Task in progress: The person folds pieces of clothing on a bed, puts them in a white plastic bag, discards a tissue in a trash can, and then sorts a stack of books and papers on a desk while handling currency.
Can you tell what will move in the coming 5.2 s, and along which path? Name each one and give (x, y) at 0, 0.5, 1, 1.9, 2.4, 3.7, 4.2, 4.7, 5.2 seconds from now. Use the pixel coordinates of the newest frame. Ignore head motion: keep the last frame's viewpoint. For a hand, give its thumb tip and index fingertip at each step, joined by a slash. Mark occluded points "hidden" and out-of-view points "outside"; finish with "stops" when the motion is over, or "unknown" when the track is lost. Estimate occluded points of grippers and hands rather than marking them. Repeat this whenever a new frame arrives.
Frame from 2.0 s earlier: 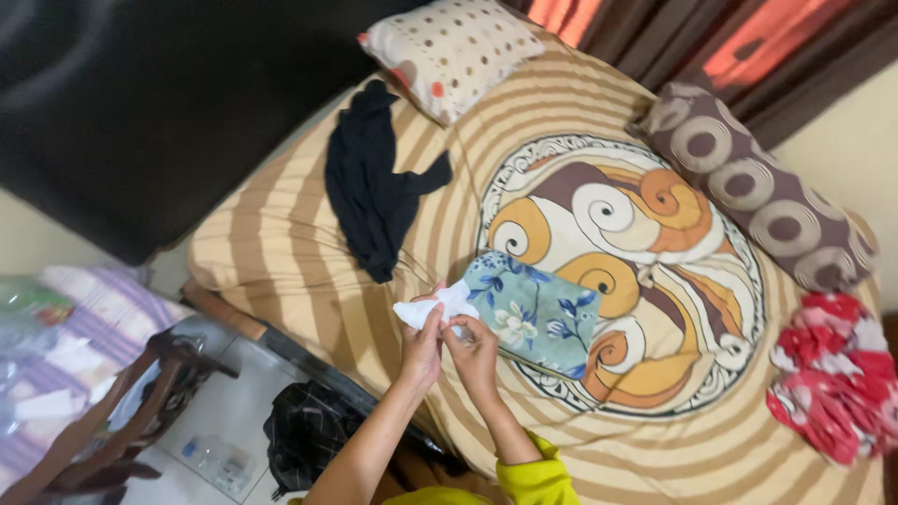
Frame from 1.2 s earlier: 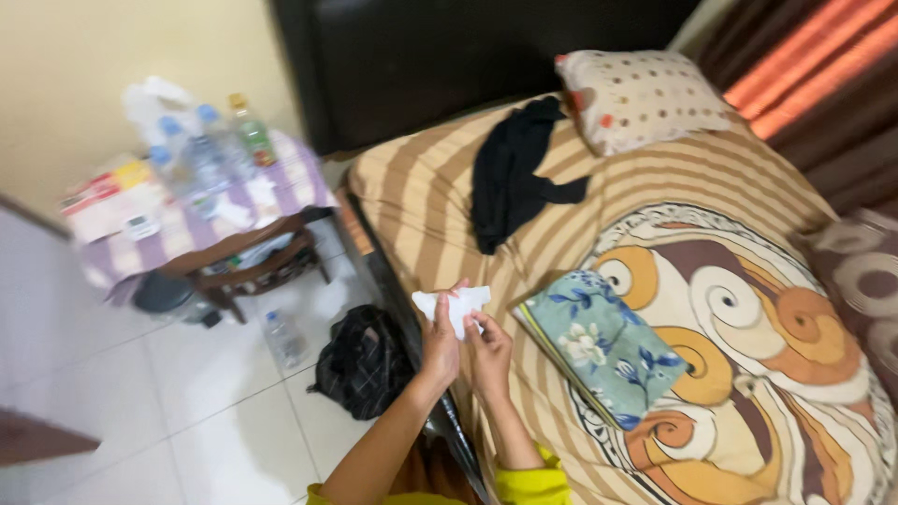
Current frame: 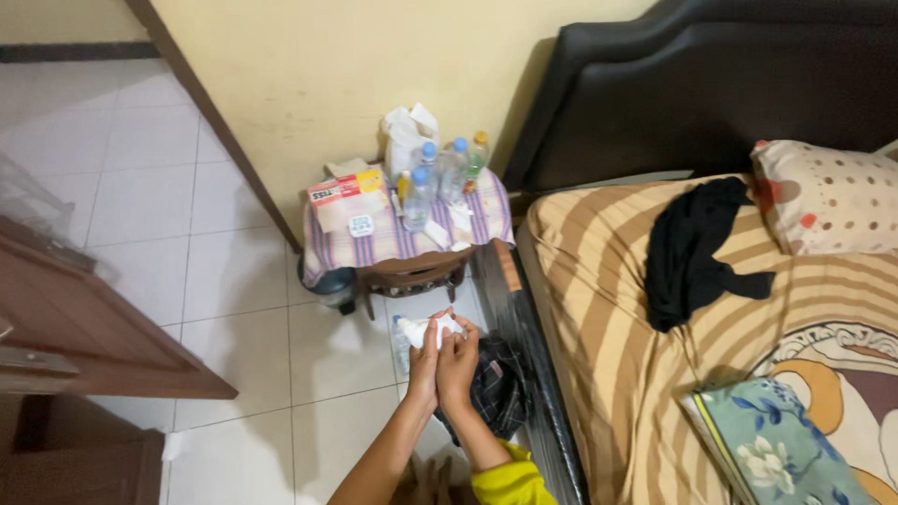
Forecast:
large white tissue: (428, 330) (354, 283) (334, 235) (328, 210) (315, 241) stops
small crumpled tissue: (460, 216) (460, 216) (460, 216) (460, 216) (438, 260) (372, 353) (325, 344) (288, 370) (307, 315)
left hand: (434, 323)/(448, 315) (377, 288)/(390, 280) (350, 265)/(348, 265) (352, 258)/(329, 250) (344, 258)/(324, 258) (248, 317)/(244, 315) (233, 318)/(227, 316) (224, 357)/(219, 354) (231, 367)/(228, 362)
right hand: (446, 332)/(455, 321) (389, 312)/(406, 307) (373, 264)/(377, 263) (384, 251)/(422, 217) (415, 245)/(425, 244) (355, 343)/(366, 342) (308, 339)/(319, 336) (282, 353)/(302, 354) (299, 349)/(317, 338)

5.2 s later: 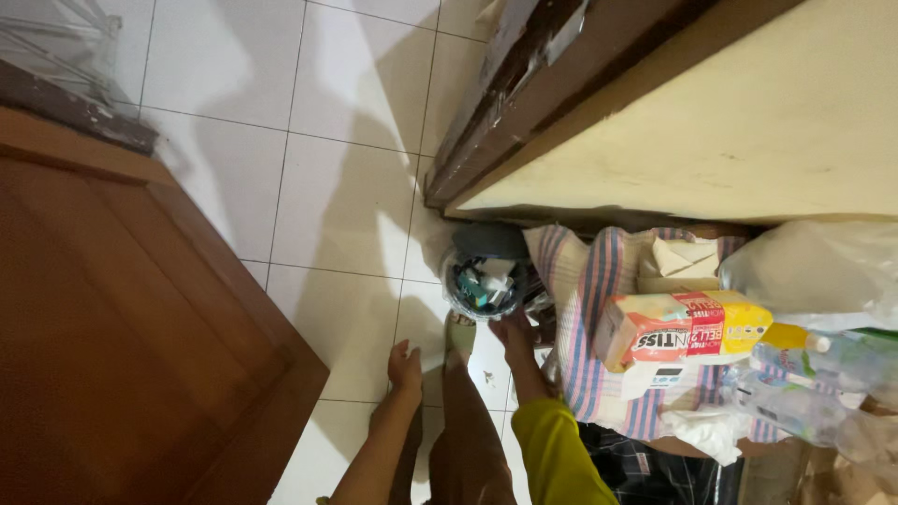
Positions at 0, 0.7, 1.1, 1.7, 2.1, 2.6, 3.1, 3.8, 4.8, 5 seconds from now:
blue pedal trash can: (485, 281) (485, 281) (492, 181) (466, 201) (462, 212) (462, 212) (462, 212) (450, 222) (446, 234) (461, 226)
clear plastic bottle with blue cap: (526, 299) (526, 299) (526, 299) (526, 299) (526, 299) (526, 299) (526, 299) hidden (472, 237) hidden
tiny scrap of litter: (487, 377) (487, 377) (487, 377) (478, 262) (467, 253) (452, 241) (473, 245) hidden hidden hidden
left hand: (419, 344)/(407, 337) (459, 249)/(451, 238) (483, 210)/(459, 213) (444, 227)/(424, 224) (433, 264)/(431, 258) (425, 268)/(429, 250) (430, 272)/(426, 264) (421, 281)/(416, 276) (419, 290)/(415, 288) (428, 290)/(425, 285)
right hand: (501, 316)/(511, 297) (480, 307)/(485, 299) (469, 302)/(484, 290) (471, 275)/(477, 274) (440, 268)/(438, 265) (449, 267)/(448, 264) (472, 268)/(473, 269) (500, 279)/(511, 269) (462, 240)/(485, 224) (455, 239)/(480, 226)

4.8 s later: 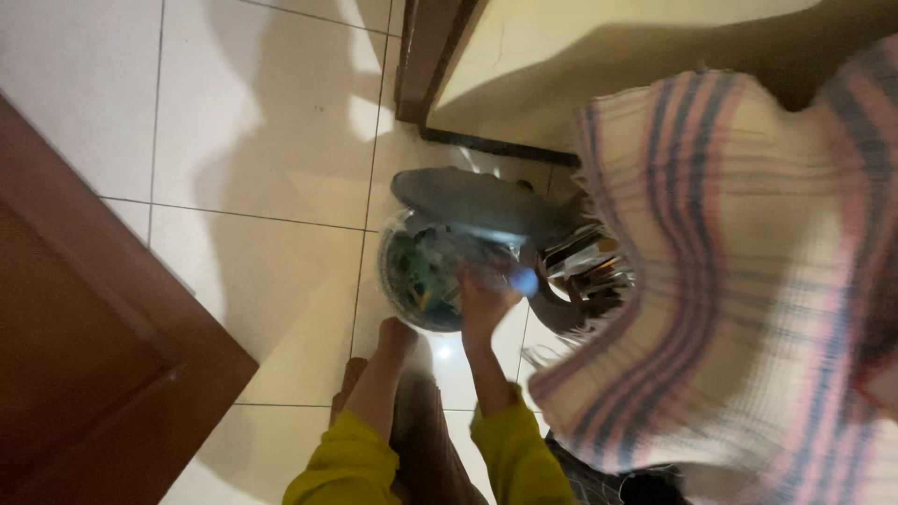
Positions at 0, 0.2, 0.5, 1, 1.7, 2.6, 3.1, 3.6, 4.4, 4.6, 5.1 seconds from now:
blue pedal trash can: (446, 267) (468, 255) (468, 255) (468, 255) (468, 255) hidden hidden hidden hidden hidden hidden
left hand: (415, 336)/(408, 333) (427, 339)/(422, 330) (432, 365)/(422, 339) (545, 467)/(537, 439) outside outside outside outside outside outside outside
right hand: (471, 274)/(506, 247) (460, 271)/(496, 248) (470, 379)/(513, 357) (585, 481)/(572, 432) outside outside outside outside unknown

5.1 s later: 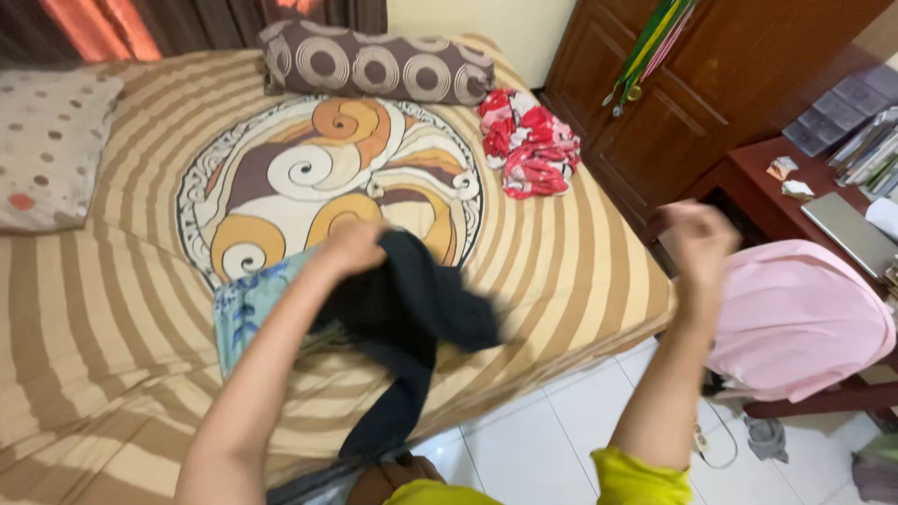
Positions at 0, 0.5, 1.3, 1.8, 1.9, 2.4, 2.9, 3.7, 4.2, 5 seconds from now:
black cloth: (400, 316) (448, 312) (494, 300) (500, 311) (505, 312) (535, 201) (383, 193) (488, 305) (496, 344) (574, 74)
left hand: (378, 251)/(389, 229) (403, 245)/(402, 230) (530, 202)/(532, 189) (580, 220)/(571, 203) (566, 242)/(556, 212) (382, 142)/(385, 121) (309, 199)/(300, 202) (411, 228)/(415, 223) (472, 362)/(465, 374) outside
right hand: (671, 209)/(662, 208) (515, 262)/(520, 247) (590, 214)/(601, 185) (569, 214)/(571, 207) (585, 197)/(588, 189) (755, 95)/(761, 102) (702, 172)/(706, 178) (676, 284)/(675, 299) (630, 355)/(634, 364) (852, 105)/(829, 82)

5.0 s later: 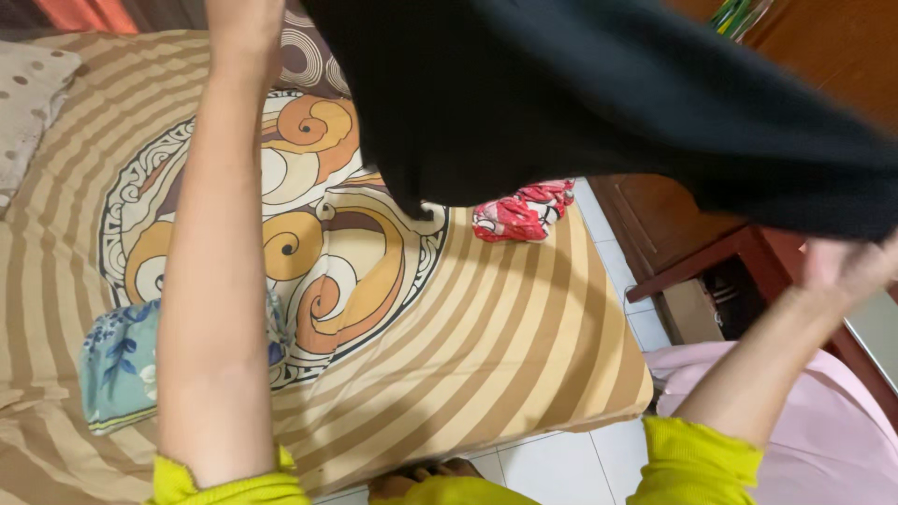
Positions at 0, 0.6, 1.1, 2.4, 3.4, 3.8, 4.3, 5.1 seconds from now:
black cloth: (575, 98) (562, 303) (599, 149) outside (891, 469) (811, 432) (800, 433) (607, 434)
left hand: outside (422, 190)/(416, 134) unknown
right hand: outside/(891, 172) (839, 281)/(824, 274) outside outside outside outside (852, 496)/(833, 503) outside

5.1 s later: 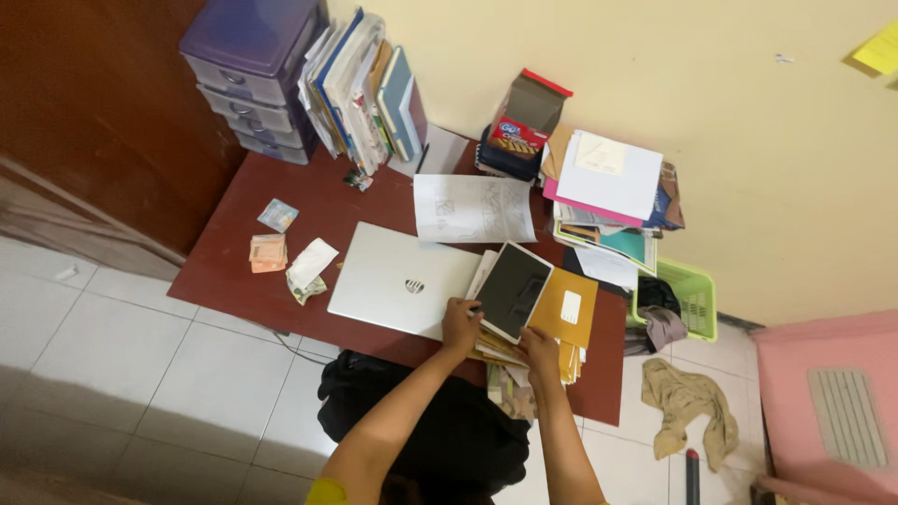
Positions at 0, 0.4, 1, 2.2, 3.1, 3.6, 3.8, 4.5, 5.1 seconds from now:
white tablet: (511, 292) (498, 281) (429, 288) (286, 261) (281, 261) (280, 274) stops
white paper slip with green banknotes: (310, 268) (310, 268) (292, 237) (271, 214) (220, 207) (241, 223) (246, 239) stops
stack of brown-covered books: (558, 317) (558, 317) (558, 317) (558, 317) (558, 317) (558, 317) (558, 317) (535, 334) (529, 346)
left hand: (482, 316)/(478, 306) (452, 302)/(453, 290) (299, 269)/(290, 244) (258, 228)/(256, 216) (203, 219)/(199, 223) (296, 227)/(263, 211) (411, 274)/(404, 278) (470, 349)/(442, 335) (519, 373)/(506, 375)
right hand: (523, 329)/(525, 328) (511, 314)/(512, 314) (468, 341)/(475, 332) (306, 308)/(315, 306) (298, 316)/(313, 310) (389, 337)/(390, 328) (460, 369)/(461, 360) (551, 354)/(582, 340) (515, 332)/(531, 304)

